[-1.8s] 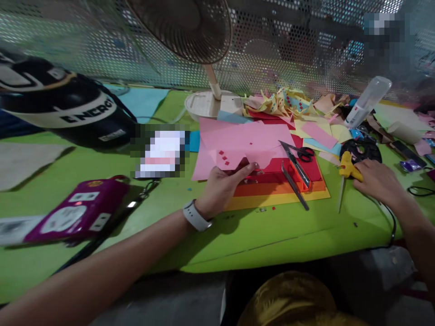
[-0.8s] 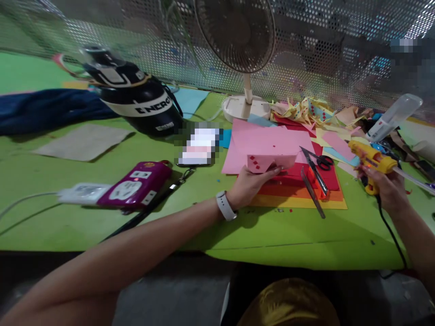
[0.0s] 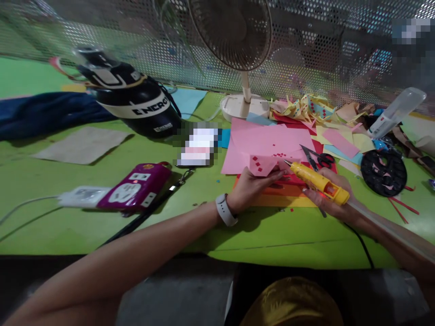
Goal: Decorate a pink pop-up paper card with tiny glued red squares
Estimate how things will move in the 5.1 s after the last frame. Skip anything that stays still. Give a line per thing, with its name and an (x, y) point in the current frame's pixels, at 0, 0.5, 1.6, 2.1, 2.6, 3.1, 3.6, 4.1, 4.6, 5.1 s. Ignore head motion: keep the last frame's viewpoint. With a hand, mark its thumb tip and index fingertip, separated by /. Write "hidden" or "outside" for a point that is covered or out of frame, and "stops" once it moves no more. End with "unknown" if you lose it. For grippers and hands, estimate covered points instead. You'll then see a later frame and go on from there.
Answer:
pink paper card with red squares: (268, 165) (268, 165) (268, 167) (268, 167) (268, 168) (267, 168) (267, 169) (267, 169) (270, 165) (262, 153)
yellow hot glue gun: (317, 182) (318, 182) (318, 181) (317, 181) (318, 181) (317, 181) (318, 181) (318, 181) (322, 180) (383, 174)
left hand: (285, 174)/(284, 167) (286, 175)/(284, 169) (285, 175)/(284, 168) (285, 176)/(284, 168) (284, 176)/(283, 168) (285, 176)/(283, 169) (286, 175)/(283, 171) (286, 176)/(283, 171) (287, 175)/(281, 171) (276, 160)/(272, 159)
right hand: (303, 192)/(316, 191) (303, 192)/(318, 192) (302, 192)/(320, 192) (303, 189)/(320, 192) (302, 191)/(319, 192) (303, 189)/(320, 193) (302, 191)/(321, 192) (302, 190)/(320, 192) (310, 185)/(321, 185) (370, 178)/(384, 177)

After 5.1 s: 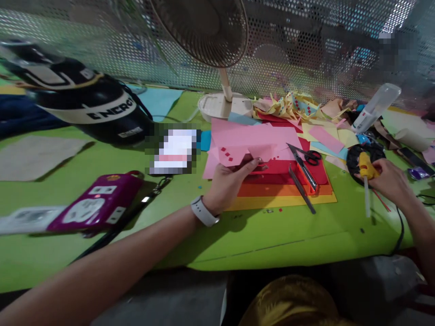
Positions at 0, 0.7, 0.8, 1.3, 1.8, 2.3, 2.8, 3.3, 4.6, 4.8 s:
pink paper card with red squares: (245, 154) (234, 143) (231, 142) (233, 142) (231, 142) (233, 142) (235, 144) (235, 144) (238, 147) (239, 147)
yellow hot glue gun: (367, 167) (371, 179) stops
metal tweezers: (302, 190) (300, 186) (300, 185) (304, 155) (302, 131) (295, 137) (287, 138) (285, 139) (287, 138) (294, 136)
left hand: (260, 160)/(257, 160) (251, 151)/(250, 152) (249, 150)/(248, 151) (250, 150)/(250, 151) (249, 150)/(247, 151) (250, 150)/(250, 152) (251, 151)/(249, 155) (251, 153)/(249, 153) (253, 154)/(247, 155) (254, 155)/(248, 157)
right hand: (356, 172)/(368, 169) (300, 195)/(307, 190) (298, 192)/(302, 190) (304, 162)/(301, 153) (292, 136)/(291, 138) (279, 147)/(282, 149) (273, 138)/(277, 142) (272, 139)/(274, 143) (272, 135)/(278, 143) (279, 132)/(285, 140)

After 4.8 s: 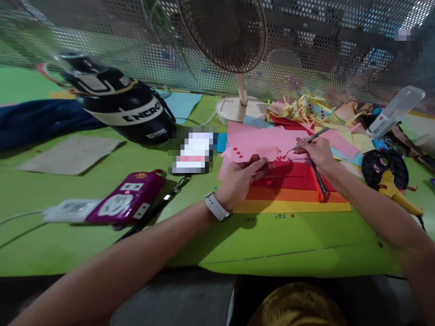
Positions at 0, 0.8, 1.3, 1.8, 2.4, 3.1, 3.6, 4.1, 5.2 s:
pink paper card with red squares: (254, 150) (263, 163) (264, 163) (263, 163) (265, 163) (265, 164) (265, 164) (265, 164) (259, 156)
metal tweezers: (308, 140) (311, 139) (312, 139) (314, 139) (318, 136) (310, 140) (310, 139) (309, 141) (320, 149)
tiny red paper square: (286, 158) (276, 156) (277, 157) (277, 156) (277, 157) (276, 159) (276, 159) (276, 160) (267, 152)
left hand: (268, 159)/(262, 160) (280, 170)/(277, 162) (281, 171)/(278, 165) (280, 171)/(277, 166) (282, 172)/(277, 167) (280, 173)/(280, 174) (280, 174)/(280, 173) (279, 174)/(279, 172) (274, 165)/(271, 165)
right hand: (293, 136)/(298, 144) (297, 133)/(297, 142) (295, 135)/(297, 143) (294, 135)/(297, 143) (297, 134)/(299, 140) (296, 135)/(298, 143) (298, 134)/(299, 141) (298, 135)/(299, 142) (313, 151)/(310, 145)

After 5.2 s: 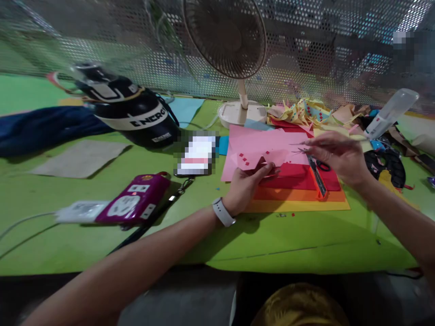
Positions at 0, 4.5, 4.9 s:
pink paper card with red squares: (260, 158) (264, 166) (264, 162)
yellow hot glue gun: (389, 186) (308, 181) (354, 171)
metal tweezers: (318, 149) hidden (320, 201)
tiny red paper square: (267, 153) (277, 160) (273, 157)
left hand: (274, 166)/(271, 166) (282, 174)/(278, 169) (278, 169)/(275, 167)
right hand: (311, 152)/(309, 146) (305, 188)/(309, 192) (355, 181)/(356, 173)

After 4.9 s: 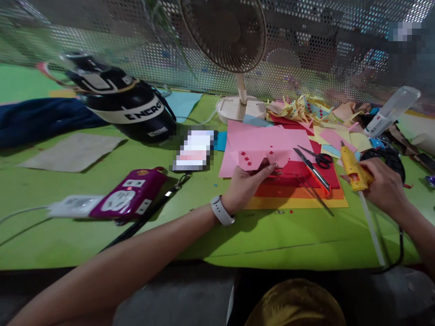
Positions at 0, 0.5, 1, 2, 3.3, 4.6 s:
pink paper card with red squares: (262, 158) (257, 153) (251, 148) (249, 148) (251, 149) (252, 150)
yellow hot glue gun: (353, 169) (388, 183) stops
metal tweezers: (318, 198) (318, 198) (311, 193) (308, 149) (302, 143) (302, 143)
tiny red paper square: (271, 154) (265, 148) (258, 144) (256, 143) (258, 145) (259, 145)
left hand: (276, 165)/(274, 164) (272, 160)/(268, 158) (266, 156)/(261, 157) stops
right hand: (353, 179)/(355, 171) (392, 191)/(395, 182) (322, 203)/(308, 198) (295, 152)/(295, 157) (290, 138)/(292, 146) (291, 139)/(291, 146)

